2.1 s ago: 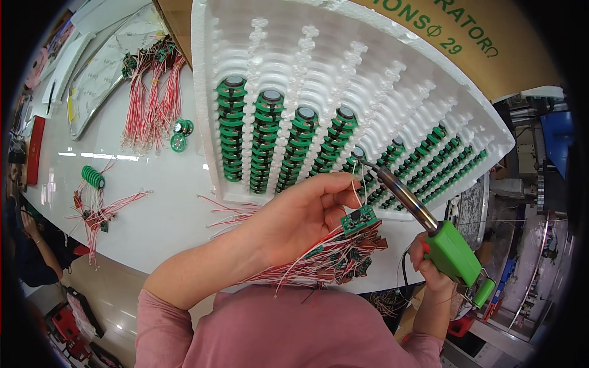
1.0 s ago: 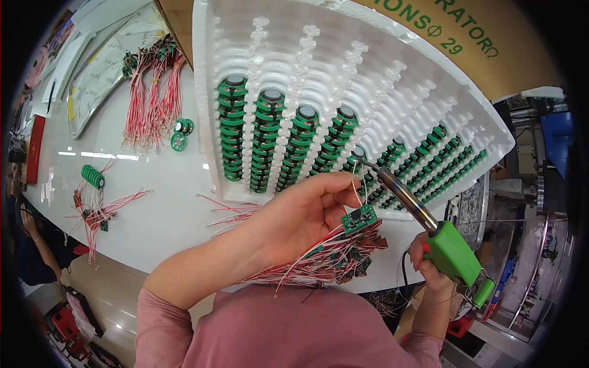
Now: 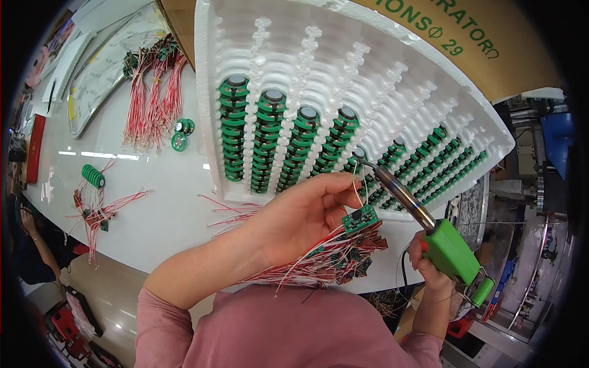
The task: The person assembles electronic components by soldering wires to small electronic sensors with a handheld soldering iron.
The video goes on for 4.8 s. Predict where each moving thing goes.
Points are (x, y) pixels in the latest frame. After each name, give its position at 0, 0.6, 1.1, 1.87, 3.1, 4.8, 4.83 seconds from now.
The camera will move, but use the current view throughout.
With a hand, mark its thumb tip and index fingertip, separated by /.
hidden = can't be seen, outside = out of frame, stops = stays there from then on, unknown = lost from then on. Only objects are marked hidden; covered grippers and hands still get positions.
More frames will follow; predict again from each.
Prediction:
green soldering gun: (441, 236) (446, 239) (442, 238) (445, 237) (446, 237) (466, 245) (465, 245)
left hand: (343, 179)/(350, 189) (343, 178)/(349, 190) (342, 179)/(349, 189) (343, 180)/(348, 190) (342, 180)/(348, 191) (358, 193)/(352, 173) (359, 193)/(352, 173)
right hand: (407, 247)/(412, 238) (408, 247)/(412, 238) (405, 251)/(408, 242) (408, 244)/(413, 237) (410, 245)/(414, 238) (460, 280)/(422, 249) (460, 279)/(421, 249)

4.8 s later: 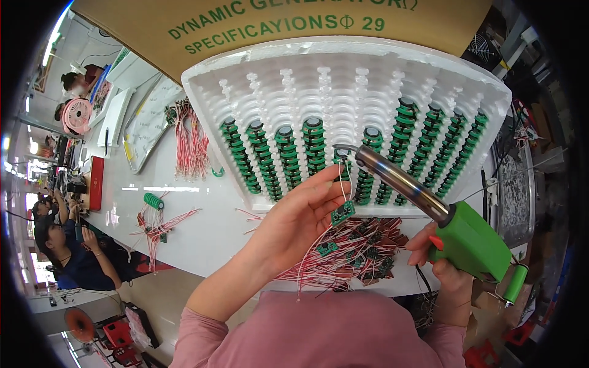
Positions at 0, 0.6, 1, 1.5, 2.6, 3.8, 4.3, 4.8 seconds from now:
green soldering gun: (458, 226) (463, 221) (463, 221) (465, 235) (457, 276) (433, 242) (444, 353) outside
green circuit board with red and white wires: (342, 213) (350, 222) (376, 229) (374, 217) (272, 260) (175, 235) stops
round green sensor: (341, 155) (342, 162) (324, 174) (325, 181) (156, 240) hidden hidden hidden
left hand: (324, 186)/(335, 173) (323, 186)/(337, 174) (318, 182)/(333, 184) (303, 189)/(319, 190) (128, 271)/(151, 269) (155, 243)/(149, 242) (287, 333)/(289, 330) (279, 351)/(281, 347)
right hand: (442, 267)/(414, 237) (442, 264)/(424, 215) (438, 267)/(419, 222) (436, 281)/(427, 228) (423, 320)/(423, 261) (406, 290)/(413, 231) outside/(410, 333) outside

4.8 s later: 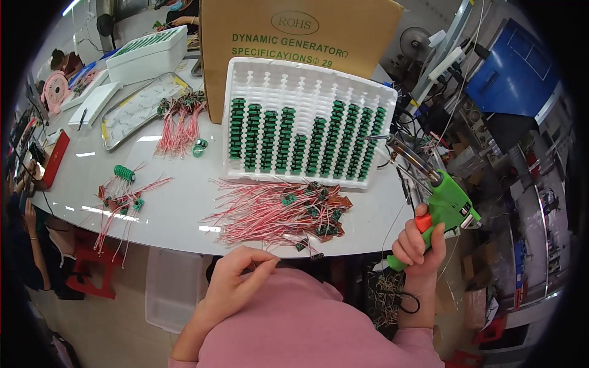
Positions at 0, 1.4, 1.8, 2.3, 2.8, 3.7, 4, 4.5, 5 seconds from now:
green soldering gun: (444, 193) (401, 178) (402, 176) (395, 167) (394, 163) (390, 138) (385, 142) (377, 166) (389, 155)
brown and green circuit board with wires: hidden hidden hidden hidden hidden (362, 161) (357, 162) (351, 169) (340, 177)
left hand: (271, 267)/(272, 261) (319, 194)/(320, 184) (266, 171)/(266, 166) (281, 179)/(280, 173) (287, 171)/(285, 168) (348, 173)/(348, 171) (340, 167)/(338, 162) (338, 156)/(339, 172) (332, 169)/(336, 170)
right hand: (446, 222)/(418, 210) (386, 199)/(379, 177) (386, 193)/(379, 178) (375, 182)/(370, 179) (372, 177)/(366, 190) (365, 163)/(370, 141) (358, 170)/(361, 146) (351, 179)/(356, 161) (353, 172)/(360, 166)

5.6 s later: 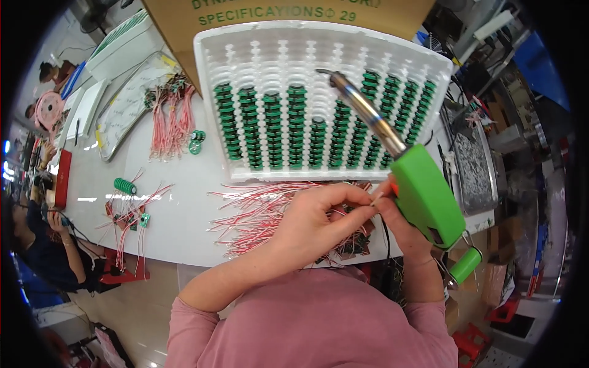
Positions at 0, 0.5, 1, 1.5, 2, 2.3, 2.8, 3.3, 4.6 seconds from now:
green soldering gun: (416, 178) (416, 171) (404, 169) (430, 161) (413, 142) (409, 142) (405, 142) (399, 155) (376, 166)
brown and green circuit board with wires: (364, 228) (356, 233) (348, 221) (294, 138) (293, 127) stops
left hand: (369, 211)/(370, 203) (358, 209)/(361, 209) (343, 199)/(351, 196) (287, 115)/(291, 117) (285, 101)/(294, 108) (284, 102)/(293, 108) (282, 103)/(291, 108) (277, 100)/(286, 109) (275, 101)/(285, 110)
right hand: (374, 198)/(379, 189) (370, 194)/(374, 192) (357, 179)/(360, 181) (392, 180)/(402, 159) (387, 168)/(393, 149) (382, 171)/(389, 151) (379, 170)/(385, 150) (372, 176)/(376, 163) (370, 160)/(372, 146)

